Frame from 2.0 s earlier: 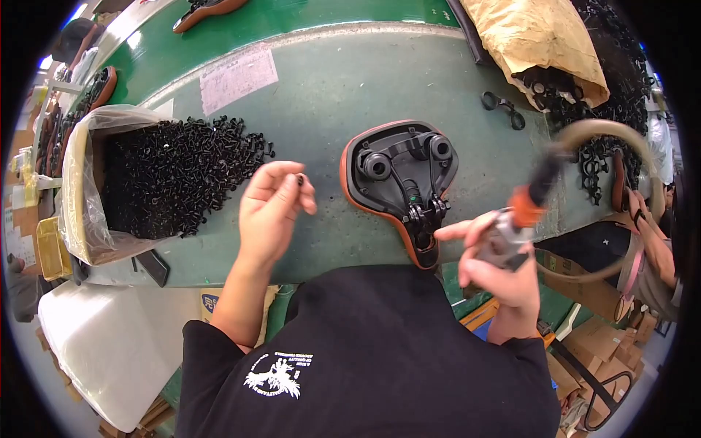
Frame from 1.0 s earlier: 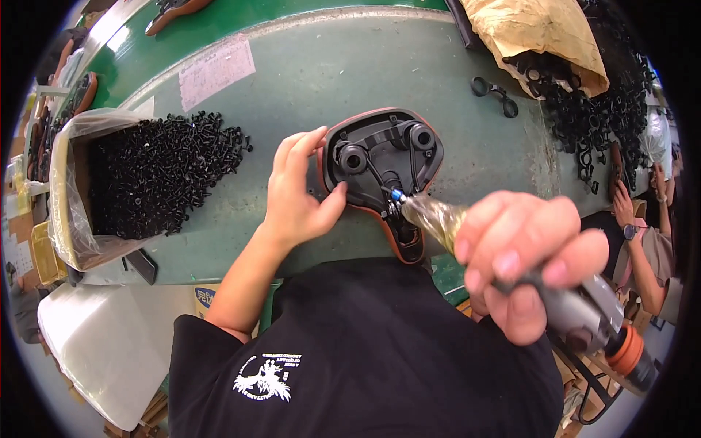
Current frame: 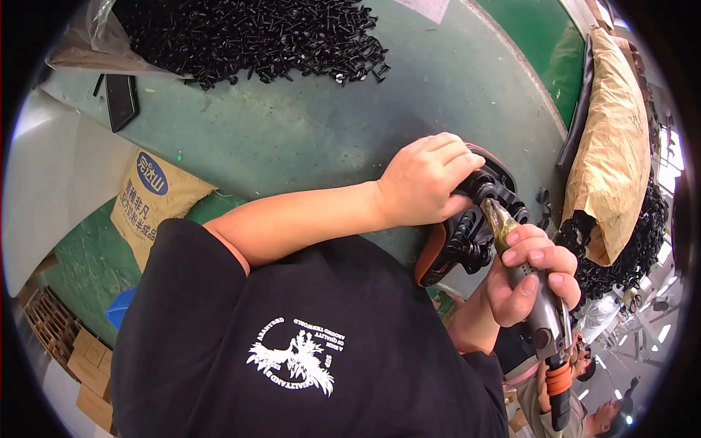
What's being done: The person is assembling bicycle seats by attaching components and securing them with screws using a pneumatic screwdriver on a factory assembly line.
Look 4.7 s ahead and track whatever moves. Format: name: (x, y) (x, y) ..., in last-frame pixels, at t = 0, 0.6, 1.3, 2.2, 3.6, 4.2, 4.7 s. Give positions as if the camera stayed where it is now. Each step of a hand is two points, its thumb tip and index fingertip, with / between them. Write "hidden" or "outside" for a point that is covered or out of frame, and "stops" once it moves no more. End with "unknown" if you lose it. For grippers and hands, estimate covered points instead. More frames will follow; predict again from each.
pneumatic screwdriver: (533, 290) (547, 263) (558, 347) (556, 371) (560, 312) (509, 319) (501, 283)
brown and black bicycle seat: (466, 214) (461, 215) (518, 251) (530, 276) (540, 269) hidden hidden
brown and black bicycle seat: hidden hidden hidden (551, 294) (551, 294) (526, 289) (518, 244)
left hand: (462, 193)/(476, 167) (461, 193)/(472, 165) (402, 87)/(403, 83) (476, 222)/(513, 202) (469, 210)/(494, 203) (433, 21)/(432, 14) (360, 70)/(361, 65)
right hand: (529, 280)/(561, 276) (522, 221)/(559, 218) (553, 348)/(579, 345) (543, 361)/(567, 362) (546, 267)/(573, 270) (501, 304)/(507, 304) (477, 280)/(486, 273)

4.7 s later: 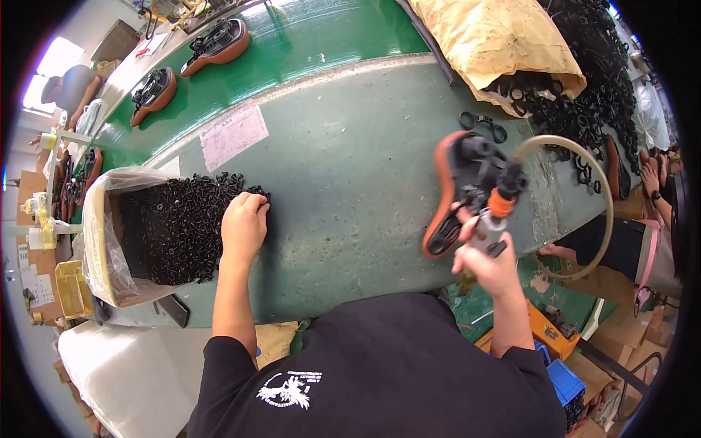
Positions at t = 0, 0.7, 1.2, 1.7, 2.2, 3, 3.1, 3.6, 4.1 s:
pneumatic screwdriver: (489, 230) (515, 282) (523, 260) (513, 266) (437, 218) (370, 216) (363, 217) (353, 193) (462, 242)
brown and black bicycle seat: (469, 186) (389, 198) (389, 198) (389, 198) (393, 205) (361, 210) (356, 212) (341, 223) (340, 229)
small black screw: hidden (382, 252) (380, 252) (384, 256) (327, 198) hidden hidden hidden hidden
left hand: (264, 205)/(261, 202) (365, 251)/(382, 240) (382, 264)/(384, 243) (378, 260)/(401, 249) (370, 199)/(349, 173) (369, 204)/(351, 176) (368, 205)/(349, 177) (368, 202)/(346, 181) (270, 200)/(263, 199)
right hand: (462, 250)/(465, 237) (524, 303)/(545, 263) (493, 290)/(520, 237) (506, 308)/(529, 264) (424, 226)/(425, 187) (363, 212)/(369, 178) (354, 213)/(361, 180) (332, 191)/(333, 168) (453, 245)/(471, 205)

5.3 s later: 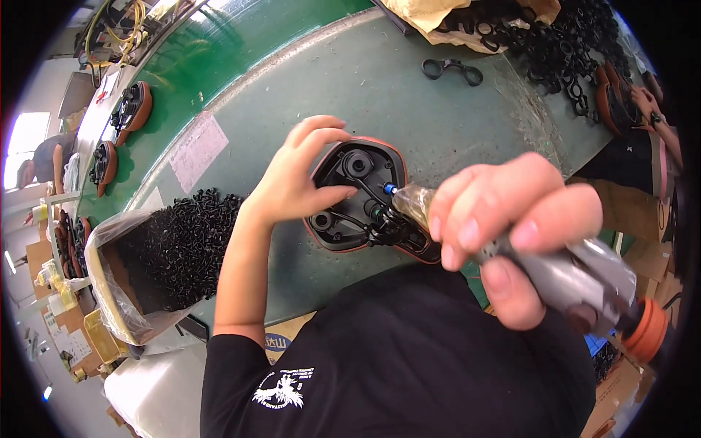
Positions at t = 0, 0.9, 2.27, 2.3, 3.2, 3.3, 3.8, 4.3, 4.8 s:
pneumatic screwdriver: (537, 261) (415, 195) (507, 148) (506, 146) (440, 148) (443, 146) (411, 138) (432, 142) (412, 141)
brown and black bicycle seat: (364, 199) (373, 221) (142, 98) stops
left hand: (347, 186)/(347, 136) (378, 192)/(367, 167) (212, 176)/(198, 172) (216, 183)/(203, 179) (212, 174)/(203, 176) (226, 177)/(219, 176) (269, 200)/(254, 195) (287, 202)/(268, 195) (290, 272)/(274, 273)
right hand: (482, 268)/(531, 237) (357, 196)/(358, 175) (469, 143)/(478, 123) (469, 141)/(477, 121) (396, 155)/(395, 135) (398, 153)/(397, 137) (375, 158)/(375, 139) (395, 152)/(394, 140) (385, 152)/(381, 139)

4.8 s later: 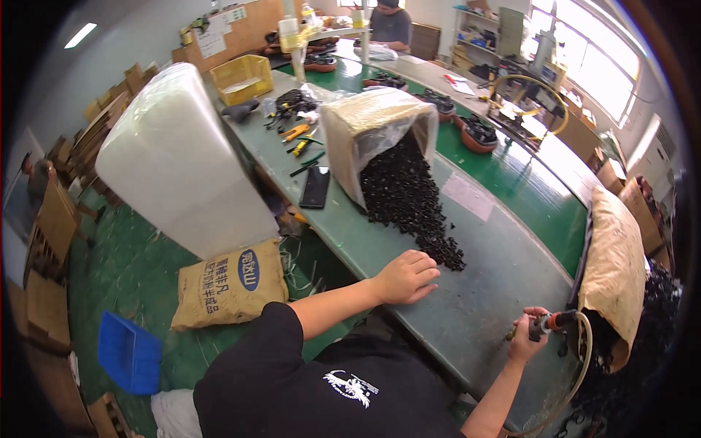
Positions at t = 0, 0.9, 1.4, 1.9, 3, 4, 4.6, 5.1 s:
pneumatic screwdriver: (537, 325) (527, 355) (516, 352) (516, 352) (516, 352) (521, 347) (522, 344) (526, 350)
left hand: (433, 287)/(436, 275) (414, 286)/(414, 277) (402, 276)/(403, 269) (404, 274)/(404, 269) (411, 279)/(408, 267) (402, 253)/(402, 249) (422, 266)/(421, 258) (432, 268)/(433, 262)
right hand: (526, 316)/(533, 310) (520, 355)/(534, 339) (424, 408)/(420, 405) unknown

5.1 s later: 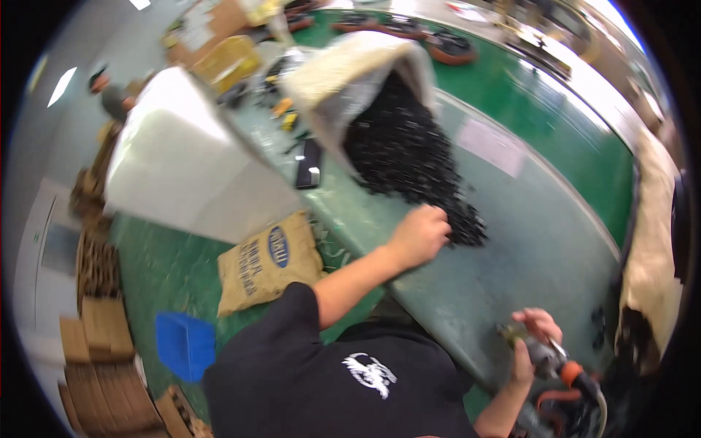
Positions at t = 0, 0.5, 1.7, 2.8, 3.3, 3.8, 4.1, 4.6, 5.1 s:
pneumatic screwdriver: (544, 356) (565, 417) (508, 384) (569, 400) (552, 353) (545, 331) (547, 327) (557, 379) (561, 413)
brown and black bicycle seat: (564, 414) (564, 414) (515, 324) (517, 326) (507, 331) (502, 334) (501, 338) (501, 332) (501, 332)
small black screw: hidden hidden (474, 267) (555, 325) hidden hidden hidden hidden hidden
small black screw: hidden hidden hidden (439, 242) (439, 242) (439, 242) (439, 242) (439, 242) (506, 350)
left hand: (444, 240)/(444, 234) (459, 244)/(464, 234) (466, 262)/(478, 259) (496, 313)/(532, 282) (503, 316)/(521, 296) (509, 322)/(523, 299) (509, 323)/(522, 299) (439, 263)/(439, 247) (493, 340)/(505, 337)
right hand: (517, 338)/(539, 323) (557, 402)/(586, 390) (486, 386)/(495, 373) (551, 403)/(582, 392) (544, 342)/(573, 329) (541, 318)/(563, 306) (532, 302)/(548, 301) (549, 386)/(575, 369) (550, 434)/(577, 425)

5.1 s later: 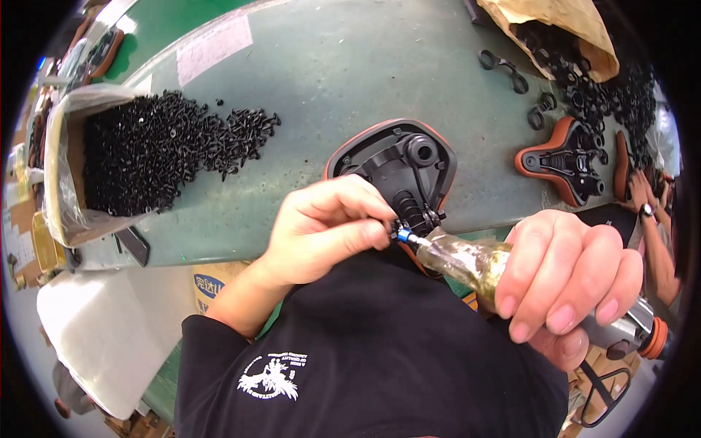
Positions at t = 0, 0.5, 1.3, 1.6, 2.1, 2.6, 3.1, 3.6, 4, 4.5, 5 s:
pneumatic screwdriver: (553, 296) (582, 291) (563, 274) (501, 284) (485, 218) (584, 269) (571, 195) (432, 208) (567, 262) (537, 296) (543, 269)
brown and black bicycle seat: (396, 178) (396, 178) (396, 213) (391, 218) (393, 220) (396, 197) outside stops
brown and black bicycle seat: (563, 161) (563, 161) (563, 161) (563, 161) (563, 161) (563, 161) (567, 155) (422, 169) (392, 173) stops
small black screw: (392, 231) (414, 225) (472, 175) hidden hidden hidden hidden hidden hidden hidden hidden
small black screw: hidden hidden hidden hidden hidden hidden hidden hidden (280, 160) (374, 228) (385, 160)
left hand: (367, 229)/(377, 213) (407, 239)/(421, 219) (399, 190)/(422, 165) (405, 192)/(422, 168) (415, 193)/(424, 165) (379, 163)/(393, 134) (241, 129)/(236, 123) (254, 140)/(253, 134) (267, 160)/(275, 145) (363, 224)/(385, 216) (358, 165)/(349, 118)
right hand: (551, 345)/(599, 315) (555, 324)/(599, 296) (508, 267)/(557, 241) (445, 265)/(482, 247) (427, 203)/(453, 179) (543, 242)/(568, 213) (555, 177)/(558, 177) (425, 244)/(416, 224) (543, 275)/(570, 232) (516, 324)/(567, 287) (501, 277)/(563, 239)

